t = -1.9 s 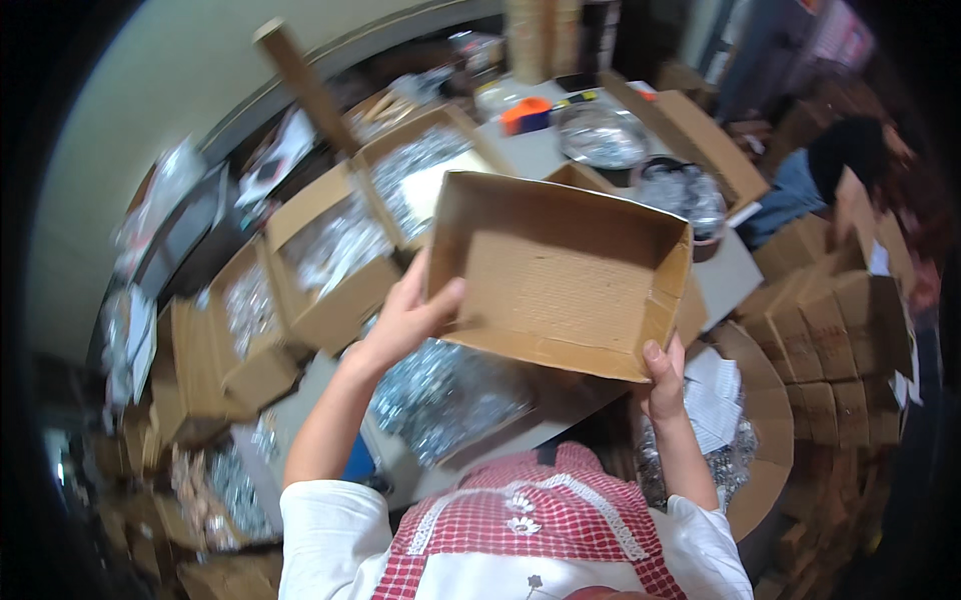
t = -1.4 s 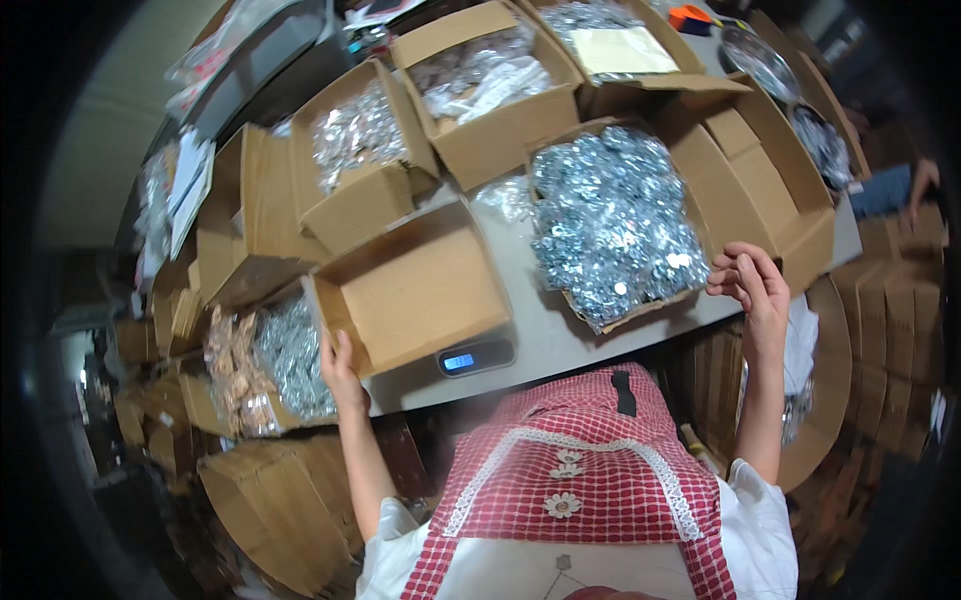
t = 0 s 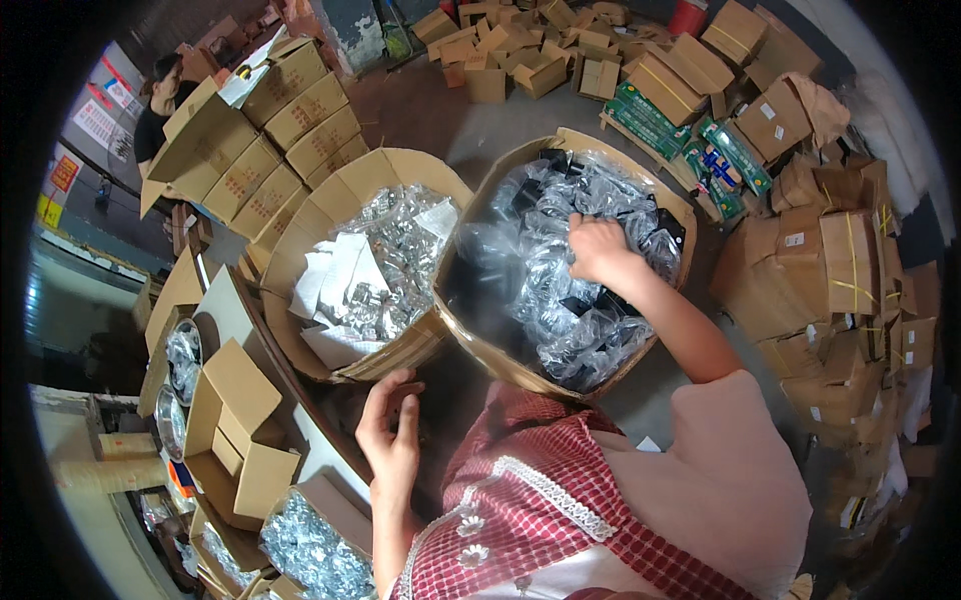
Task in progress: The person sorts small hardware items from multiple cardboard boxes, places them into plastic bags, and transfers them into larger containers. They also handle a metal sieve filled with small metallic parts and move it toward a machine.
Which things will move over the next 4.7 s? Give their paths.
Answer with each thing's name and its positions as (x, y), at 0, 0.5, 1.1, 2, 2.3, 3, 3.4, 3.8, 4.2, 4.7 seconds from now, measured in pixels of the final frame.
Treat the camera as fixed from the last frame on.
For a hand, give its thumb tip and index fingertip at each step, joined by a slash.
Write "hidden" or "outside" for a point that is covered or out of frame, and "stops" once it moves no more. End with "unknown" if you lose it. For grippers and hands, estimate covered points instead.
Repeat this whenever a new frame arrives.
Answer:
bunch of black metal legs in plastic wrap: (589, 217) (600, 188) (442, 396) (461, 418) (445, 419) (448, 411) (446, 408) (442, 412) (442, 409) (448, 371)
bunch of black metal legs in plastic wrap: hidden hidden hidden hidden hidden hidden hidden (522, 259) (540, 227) (560, 309)
left hand: (411, 397)/(405, 373) (442, 358)/(431, 326) (443, 404)/(441, 373) (479, 439)/(477, 399) (445, 416)/(446, 393) (439, 405)/(445, 385) (434, 402)/(442, 382) (431, 404)/(440, 385) (430, 402)/(435, 383) (473, 383)/(465, 347)
right hand: (578, 266)/(583, 224) (594, 233)/(588, 198) (510, 450)/(467, 384) (522, 414)/(507, 402) (517, 234)/(516, 219) (522, 306)/(517, 272) (520, 213)/(530, 205) (519, 286)/(528, 269) (538, 237)/(529, 226) (552, 318)/(528, 299)

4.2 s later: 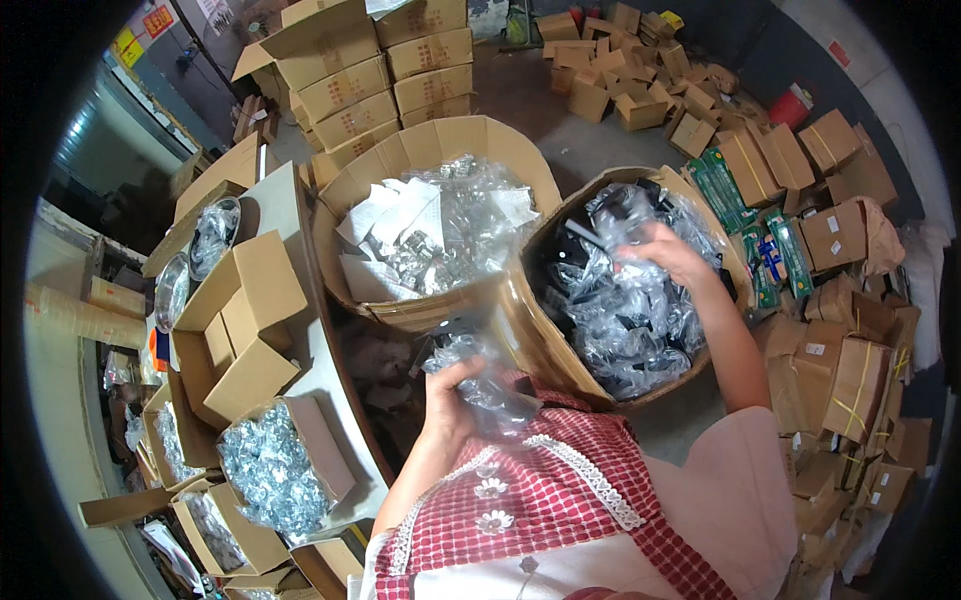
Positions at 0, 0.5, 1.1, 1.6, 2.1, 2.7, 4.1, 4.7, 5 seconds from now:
bunch of black metal legs in plastic wrap: (478, 372) (512, 335) (529, 319) (542, 318) (510, 321) (489, 326) (375, 429) (297, 439) (251, 394)
bunch of black metal legs in plastic wrap: (623, 243) (636, 317) (630, 288) (692, 260) (674, 270) (645, 310) (415, 357) (267, 343) (217, 272)
left hand: (472, 360)/(478, 345) (533, 354)/(534, 319) (533, 319)/(538, 309) (543, 321)/(548, 308) (500, 318)/(515, 309) (479, 323)/(491, 315) (410, 431)/(383, 404) (279, 413)/(265, 389) (252, 381)/(231, 370)
right hand: (620, 251)/(613, 238) (626, 321)/(606, 298) (617, 283)/(599, 257) (664, 279)/(664, 249) (649, 263)/(651, 236) (628, 331)/(608, 289) (382, 350)/(394, 356) (313, 361)/(283, 347) (247, 306)/(214, 283)

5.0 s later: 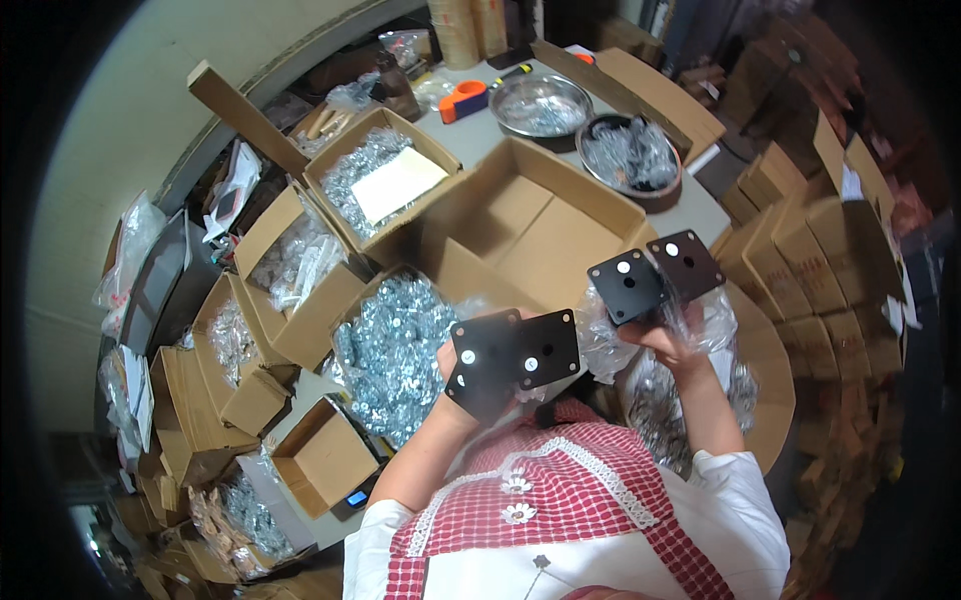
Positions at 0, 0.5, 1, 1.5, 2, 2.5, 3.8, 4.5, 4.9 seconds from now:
open empty cardboard box with flaps: (526, 232) (526, 232) (526, 232) (526, 232) (526, 232) (526, 232) (526, 232) (321, 209) outside
bunch of black metal legs in plastic wrap: (510, 360) (497, 224) (542, 105) (529, 109) stops
bunch of black metal legs in plastic wrap: (656, 292) (520, 189) (557, 87) (540, 101) (531, 101) stops
left hand: (529, 361)/(526, 315) (521, 213)/(510, 210) (565, 134)/(533, 108) (525, 140)/(564, 114) outside outside (414, 488)/(409, 473) (446, 526)/(443, 517) outside
right hand: (617, 335)/(631, 266) (519, 277)/(498, 209) (552, 96)/(551, 98) (547, 108)/(558, 98) (472, 240)/(459, 225) (356, 447)/(339, 432) (474, 278)/(467, 235) (408, 298)/(388, 254) outside

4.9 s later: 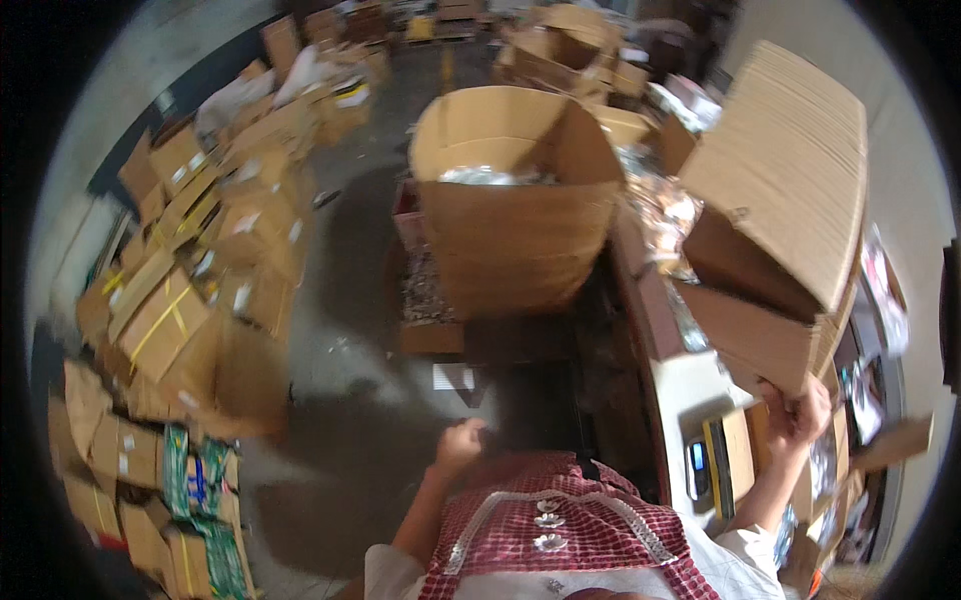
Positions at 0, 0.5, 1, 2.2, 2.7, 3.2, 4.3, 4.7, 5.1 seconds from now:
open empty cardboard box with flaps: (773, 217) (336, 232) (360, 187) (796, 456) (794, 438) stops
small clear bag of wooden dowels: hidden hidden hidden hidden hidden hidden (642, 227) (646, 192) (639, 147)
left hand: (479, 430)/(482, 425) (338, 454)/(336, 444) (291, 286)/(296, 284) (646, 302)/(659, 302) (690, 275)/(693, 267) (722, 204)/(725, 205) (614, 227)/(636, 233) (650, 192)/(654, 194) (647, 140)/(650, 141)
right hand: (769, 390)/(779, 371) (440, 289)/(418, 273) (359, 261)/(356, 244) (766, 458)/(788, 441) (766, 344)/(771, 324) (754, 312)/(766, 291) (730, 353)/(758, 352) (718, 361)/(720, 358) (717, 360)/(719, 358)

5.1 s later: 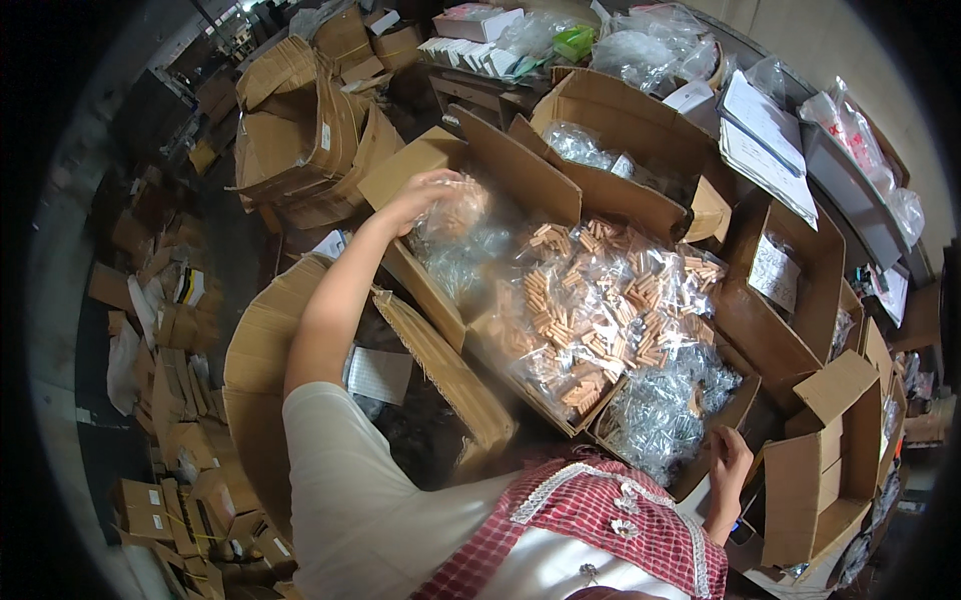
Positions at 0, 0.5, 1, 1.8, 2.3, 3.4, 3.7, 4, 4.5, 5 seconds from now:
small clear bag of wooden dowels: (455, 208) (536, 227) (641, 265) (618, 255) hidden hidden hidden hidden hidden hidden
small clear bag of wooden dowels: hidden hidden hidden hidden (552, 241) (549, 226) (612, 252) (615, 272) hidden hidden
left hand: (457, 191)/(462, 180) (535, 192)/(556, 206) (638, 226)/(636, 231) (580, 254)/(587, 258) (527, 226)/(521, 222) (551, 204)/(557, 223) (583, 264)/(574, 263) (591, 298)/(592, 280) (581, 298)/(579, 269) (512, 291)/(534, 272)
right hand: (716, 437)/(718, 432) (709, 422)/(709, 415) (698, 344)/(697, 316) (619, 294)/(629, 241) (608, 302)/(623, 250) (612, 306)/(632, 257) (615, 304)/(637, 248) (605, 296)/(611, 238) (592, 299)/(577, 251) (592, 279)/(578, 259)

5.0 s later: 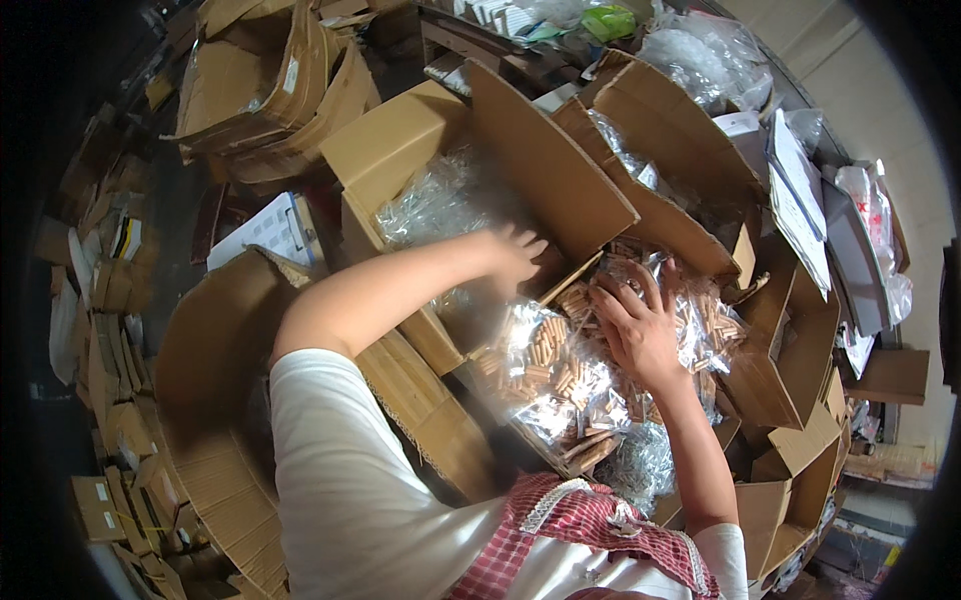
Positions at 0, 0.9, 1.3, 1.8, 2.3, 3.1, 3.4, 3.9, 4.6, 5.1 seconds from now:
handful of clear bags of wooden dowels: hidden (523, 193) (501, 257) (508, 314) (580, 318) (617, 351) (628, 359) (626, 361) (613, 378) (617, 378)
left hand: (498, 296)/(523, 274) (534, 184)/(537, 176) (512, 244)/(527, 237) (510, 295)/(533, 259) (573, 337)/(581, 277) (623, 377)/(630, 320) (626, 375)/(634, 332) (609, 358)/(612, 322) (611, 371)/(603, 349) (609, 315)/(629, 319)
right hand: (609, 313)/(599, 289) (614, 322)/(600, 290) (589, 303)/(579, 276) (606, 316)/(612, 268) (570, 365)/(619, 296) (623, 374)/(628, 350) (623, 389)/(630, 366) (622, 391)/(626, 371) (588, 428)/(615, 368) (651, 388)/(635, 392)

